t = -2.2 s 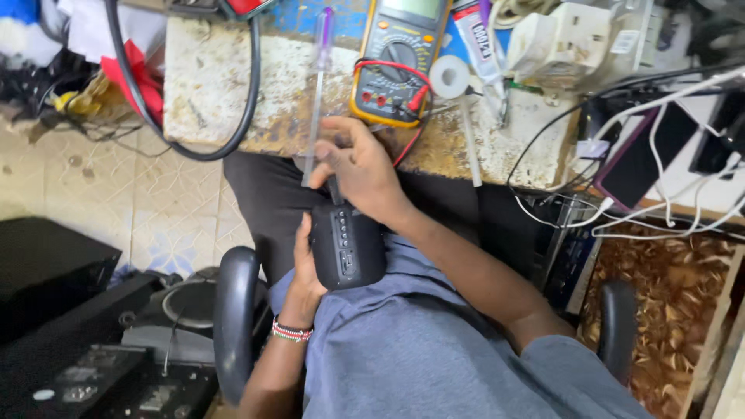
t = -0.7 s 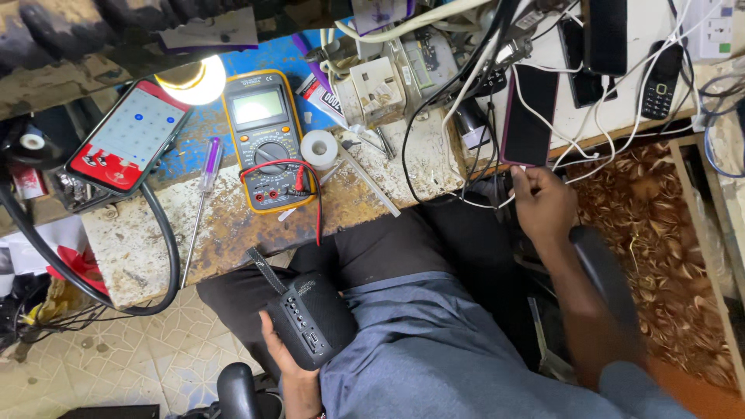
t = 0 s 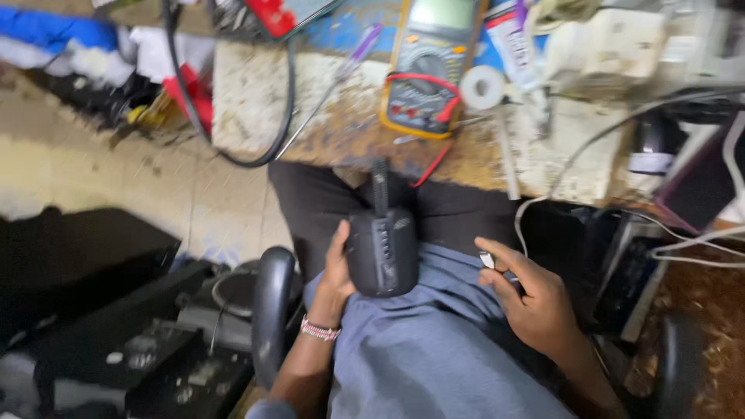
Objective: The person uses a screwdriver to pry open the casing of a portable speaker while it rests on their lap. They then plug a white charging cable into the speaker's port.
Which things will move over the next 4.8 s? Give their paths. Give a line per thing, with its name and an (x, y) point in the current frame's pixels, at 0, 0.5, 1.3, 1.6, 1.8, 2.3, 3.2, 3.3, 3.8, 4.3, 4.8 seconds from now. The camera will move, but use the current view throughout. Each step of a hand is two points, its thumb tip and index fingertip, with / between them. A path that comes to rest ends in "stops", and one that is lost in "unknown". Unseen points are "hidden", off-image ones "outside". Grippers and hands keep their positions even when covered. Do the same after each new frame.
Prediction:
black portable speaker: (382, 251) (377, 252) (377, 251) (378, 252) (379, 252) (369, 250) (364, 251) (364, 251) (362, 252) (369, 250) (370, 250)
white charging cable: (530, 204) (446, 222) (432, 230) (434, 224) (439, 222) (402, 235) (392, 236) stops
left hand: (347, 230)/(383, 233) (345, 230)/(377, 211) (360, 235)/(372, 213) (364, 233)/(373, 210) (366, 235)/(374, 210) (342, 219)/(372, 223) (336, 220)/(369, 219) (337, 221)/(370, 219) (336, 221)/(369, 217) (342, 223)/(378, 208) (343, 224)/(380, 208)
right hand: (490, 278)/(487, 249) (415, 258)/(409, 233) (407, 276)/(403, 272) (406, 277)/(405, 274) (405, 279)/(404, 276) (380, 287)/(374, 264) (372, 295)/(369, 265) stops

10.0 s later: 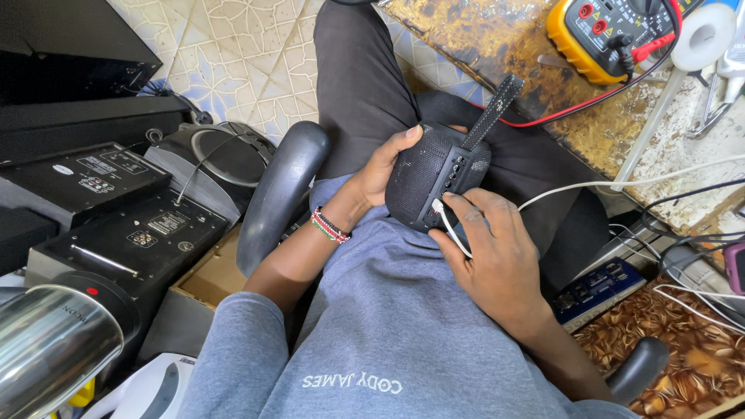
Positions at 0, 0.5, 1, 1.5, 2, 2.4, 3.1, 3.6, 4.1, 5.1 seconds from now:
right hand: (432, 230)/(447, 198) (432, 230)/(448, 198) (432, 230)/(449, 198) (432, 231)/(449, 199) (432, 231)/(449, 199) (432, 230)/(449, 199) (431, 229)/(448, 197) (431, 229)/(448, 197) (430, 229)/(448, 197) outside/(581, 414)

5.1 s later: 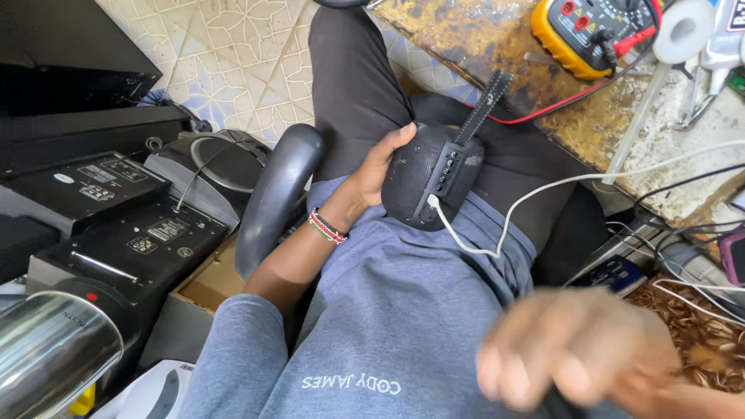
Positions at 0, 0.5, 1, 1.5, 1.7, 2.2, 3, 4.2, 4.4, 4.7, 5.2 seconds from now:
white charging cable: (545, 186) (545, 186) (545, 186) (567, 176) (571, 178) (564, 179) (563, 179) (558, 178) (558, 177) (558, 178) (559, 171)
left hand: (417, 132)/(460, 141) (415, 134)/(457, 142) (413, 136)/(451, 146) (421, 131)/(457, 142) (422, 133)/(456, 146) (421, 126)/(452, 146) (414, 130)/(439, 148) stops

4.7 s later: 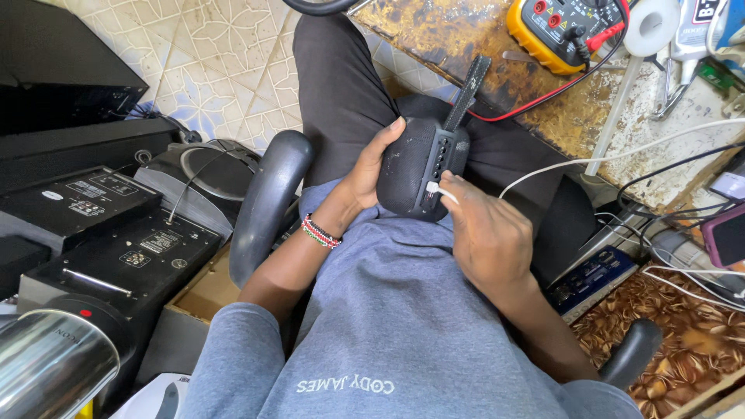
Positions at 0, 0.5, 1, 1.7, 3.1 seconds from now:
white charging cable: (541, 170) (542, 164) (563, 196) (585, 204) (595, 203)
left hand: (404, 128)/(428, 143) (401, 128)/(426, 141) (394, 120)/(422, 136) (401, 117)/(435, 136) (385, 123)/(424, 140)
right hand: (445, 204)/(441, 189) (458, 193)/(448, 183) (702, 273)/(700, 235) (688, 264)/(676, 253) (699, 261)/(699, 252)

